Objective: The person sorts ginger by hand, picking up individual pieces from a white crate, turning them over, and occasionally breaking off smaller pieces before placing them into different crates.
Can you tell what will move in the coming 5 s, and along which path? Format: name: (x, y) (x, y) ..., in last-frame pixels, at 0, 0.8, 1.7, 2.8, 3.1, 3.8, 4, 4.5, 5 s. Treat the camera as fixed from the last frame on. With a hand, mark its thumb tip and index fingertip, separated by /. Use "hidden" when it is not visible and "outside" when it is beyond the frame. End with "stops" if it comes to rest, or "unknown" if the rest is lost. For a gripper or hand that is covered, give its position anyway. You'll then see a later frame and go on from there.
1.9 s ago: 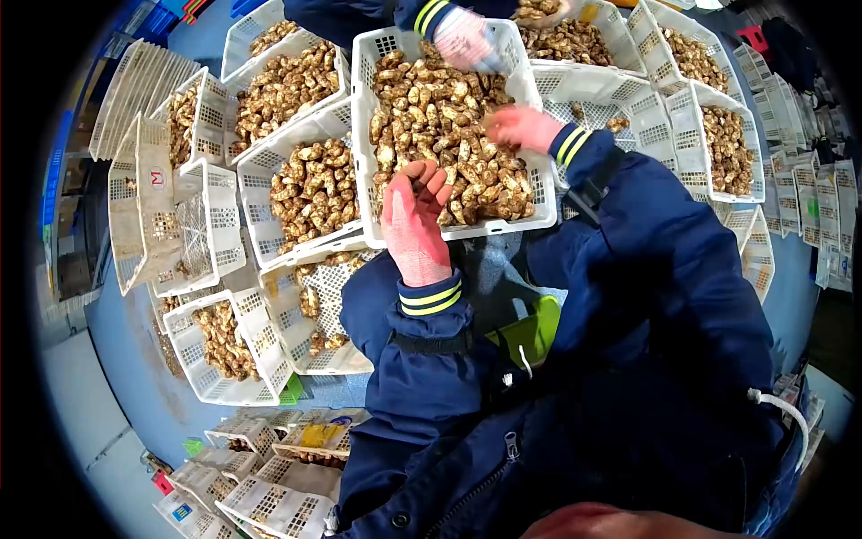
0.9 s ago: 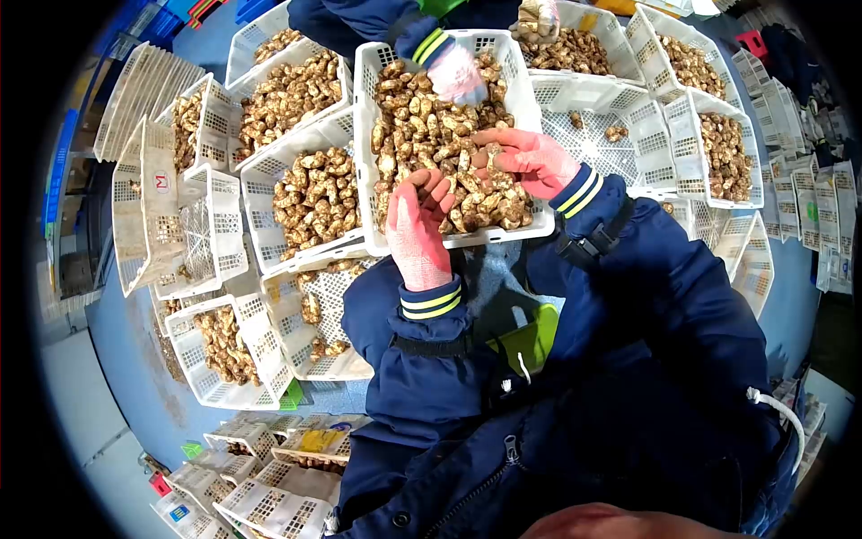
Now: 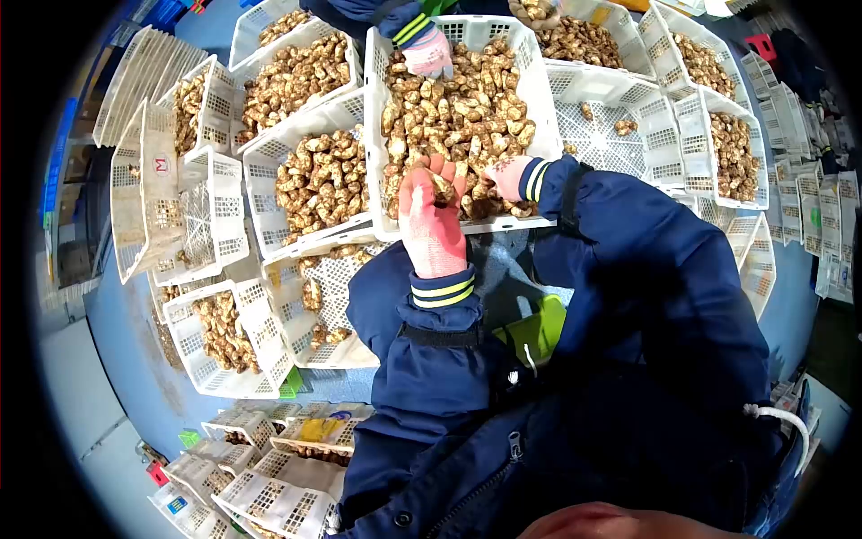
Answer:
plump ginger piece: (440, 189) (429, 189) (478, 192) (426, 200) (411, 203) (389, 206) (391, 205) (396, 203) (470, 202)
pale ginger piece: hidden hidden (496, 139) (491, 174) hidden hidden hidden hidden hidden
left hand: (415, 172)/(421, 158) (390, 168)/(418, 159) (459, 162)/(473, 156) (410, 174)/(420, 163) (372, 186)/(382, 172) (341, 201)/(371, 172) (343, 201)/(371, 173) (348, 192)/(378, 166) (444, 161)/(470, 157)
right hand: (497, 182)/(489, 175) (506, 192)/(480, 178) (527, 129)/(501, 105) (487, 174)/(485, 178) (394, 92)/(385, 91) (483, 176)/(479, 175) (493, 179)/(486, 171) (488, 178)/(494, 179) (508, 135)/(484, 130)

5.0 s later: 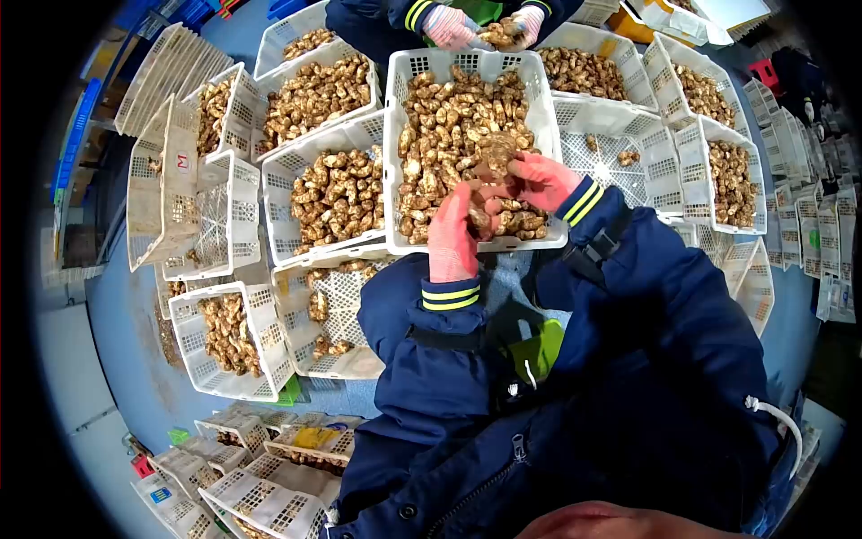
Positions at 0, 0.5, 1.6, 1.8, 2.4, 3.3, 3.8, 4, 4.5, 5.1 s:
plump ginger piece: (478, 218) hidden (462, 204) (472, 205) (442, 206) (481, 193) (476, 183) (479, 179) (482, 181) (501, 184)
brown ginger piece: (496, 159) (486, 183) (502, 168) (494, 175) (510, 178) hidden hidden hidden hidden hidden
left hand: (457, 180)/(480, 178) (489, 187)/(486, 186) (424, 186)/(459, 174) (439, 182)/(469, 176) (402, 194)/(435, 179) (449, 183)/(471, 171) (428, 181)/(465, 167) (432, 181)/(466, 170) (448, 185)/(468, 170) (421, 179)/(455, 144)
right hand: (515, 159)/(494, 154) (506, 191)/(479, 154) (516, 149)/(494, 150) (500, 174)/(482, 166) (514, 157)/(497, 161) (519, 173)/(500, 157) (499, 195)/(488, 169) (506, 183)/(492, 167) (498, 194)/(491, 159) (522, 187)/(498, 146)

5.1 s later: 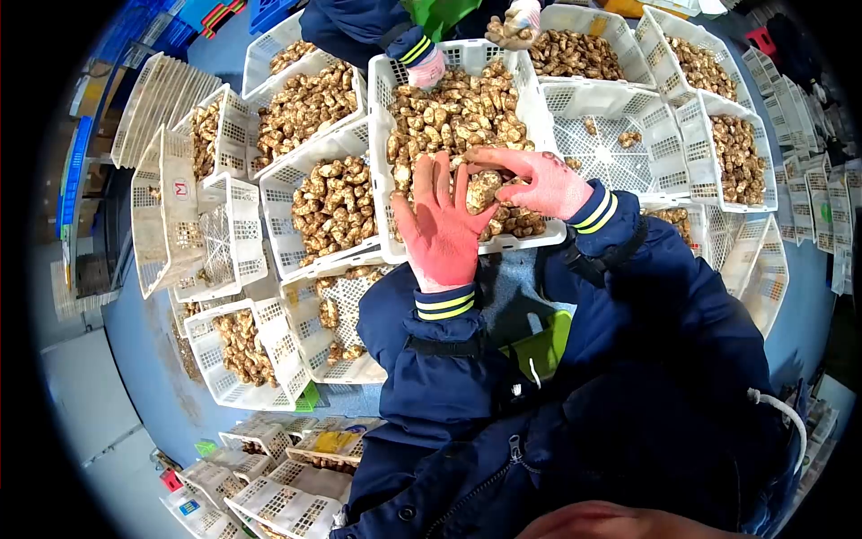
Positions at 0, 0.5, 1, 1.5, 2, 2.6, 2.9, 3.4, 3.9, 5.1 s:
plump ginger piece: (482, 190) (469, 188) (368, 122) hidden hidden hidden hidden hidden hidden hidden
knobby ginger piece: hidden hidden hidden hidden (470, 184) (486, 162) (510, 145) hidden hidden hidden
left hand: (394, 198)/(428, 154) (390, 200)/(433, 164) (405, 205)/(416, 190) (394, 206)/(411, 187) (392, 206)/(407, 189) (417, 194)/(435, 182) (399, 201)/(416, 186) (395, 201)/(412, 186) (399, 201)/(415, 187) (410, 196)/(422, 183)
right hand: (505, 191)/(475, 150) (490, 180)/(471, 152) (409, 101)/(401, 95) (488, 237)/(476, 211) (482, 164)/(471, 173) (496, 166)/(475, 130) (519, 152)/(501, 138) (488, 197)/(486, 195) (487, 202)/(481, 198) (524, 110)/(522, 100)

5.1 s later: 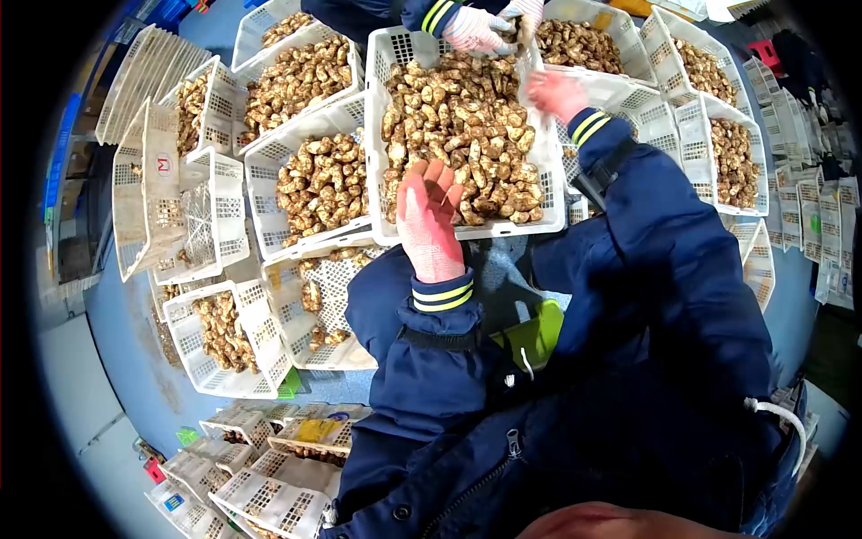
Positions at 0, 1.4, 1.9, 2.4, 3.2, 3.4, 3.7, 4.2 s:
small ginger piece: hidden (480, 171) (507, 142) (521, 134) hidden hidden hidden hidden
slender ginger piece: hidden hidden hidden hidden (511, 148) (537, 113) hidden hidden
left hand: (413, 173)/(424, 161) (463, 172)/(484, 171) (442, 168)/(463, 167) (438, 171)/(456, 164) (441, 169)/(458, 164) (441, 169)/(458, 163) (440, 170)/(458, 163) (431, 170)/(450, 162)
right hand: (530, 94)/(527, 84) (493, 164)/(469, 148) (522, 138)/(500, 123) (527, 140)/(521, 127) (526, 154)/(496, 129) (550, 104)/(536, 92) (532, 115)/(532, 101) (511, 151)/(492, 124)

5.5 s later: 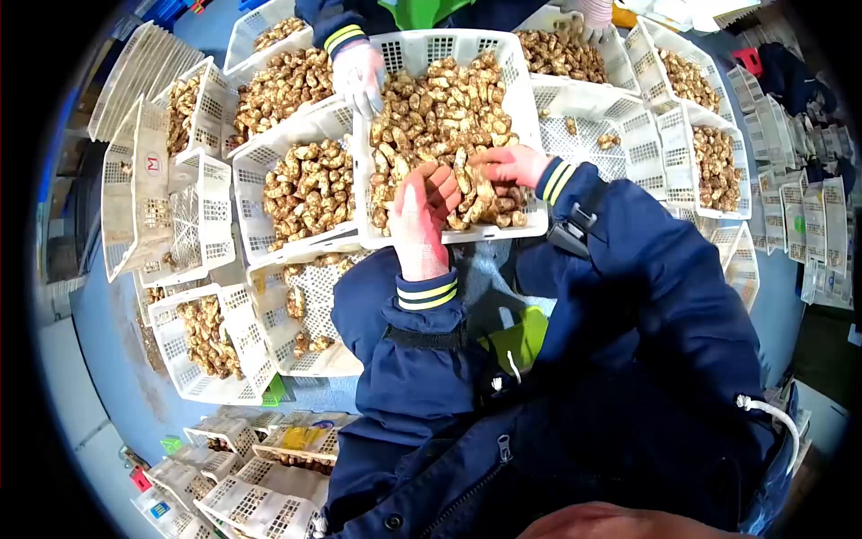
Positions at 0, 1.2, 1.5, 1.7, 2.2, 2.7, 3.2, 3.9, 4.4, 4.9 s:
pale ginger piece: hidden (480, 157) (520, 123) hidden hidden hidden hidden hidden hidden hidden
brown ginger piece: hidden hidden hidden hidden hidden (483, 182) (583, 61) hidden hidden hidden
left hand: (412, 172)/(430, 164) (459, 176)/(463, 168) (443, 171)/(451, 165) (439, 170)/(451, 163) (431, 170)/(443, 162) (477, 193)/(487, 192) (435, 170)/(445, 165) (411, 170)/(422, 161) (414, 171)/(425, 160) (408, 172)/(417, 161)
right hand: (488, 173)/(474, 163) (493, 160)/(471, 126) (530, 106)/(519, 91) (548, 78)/(550, 76) (488, 192)/(485, 182) (488, 192)/(469, 170) (571, 60)/(569, 60) (470, 205)/(475, 204) (484, 198)/(474, 193) (501, 148)/(479, 133)

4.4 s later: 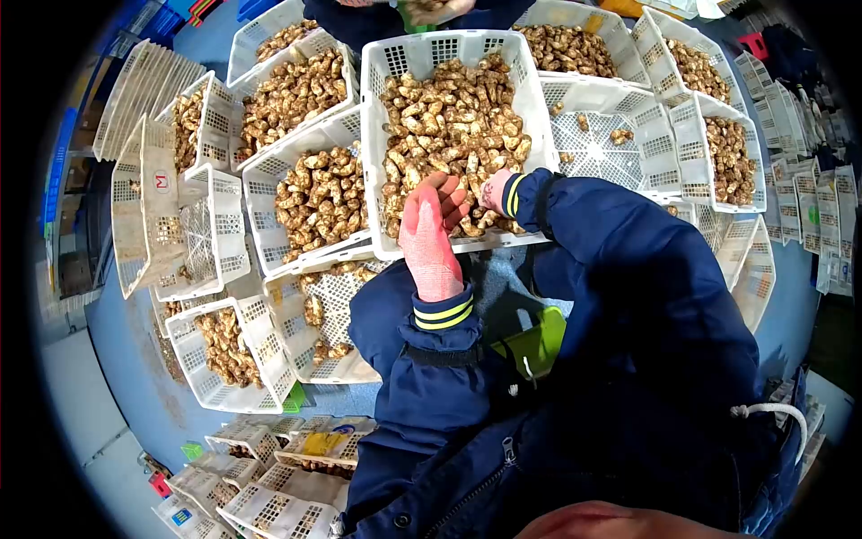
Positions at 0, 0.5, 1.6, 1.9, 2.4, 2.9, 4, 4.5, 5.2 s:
long brown ginger piece: hidden hidden hidden hidden hidden hidden (474, 196) (494, 184) (636, 150)
left hand: (425, 186)/(436, 172) (419, 187)/(428, 174) (381, 202)/(388, 181) (387, 197)/(395, 179) (417, 186)/(423, 175) (418, 187)/(428, 173) (460, 188)/(455, 177) (476, 184)/(508, 194) (431, 185)/(455, 175)
right hand: (498, 203)/(488, 198) (513, 157)/(489, 140) (483, 190)/(484, 180) (515, 227)/(507, 211) (516, 193)/(500, 179) (494, 189)/(493, 188) (502, 186)/(474, 175) (511, 165)/(478, 143) (637, 159)/(622, 144)

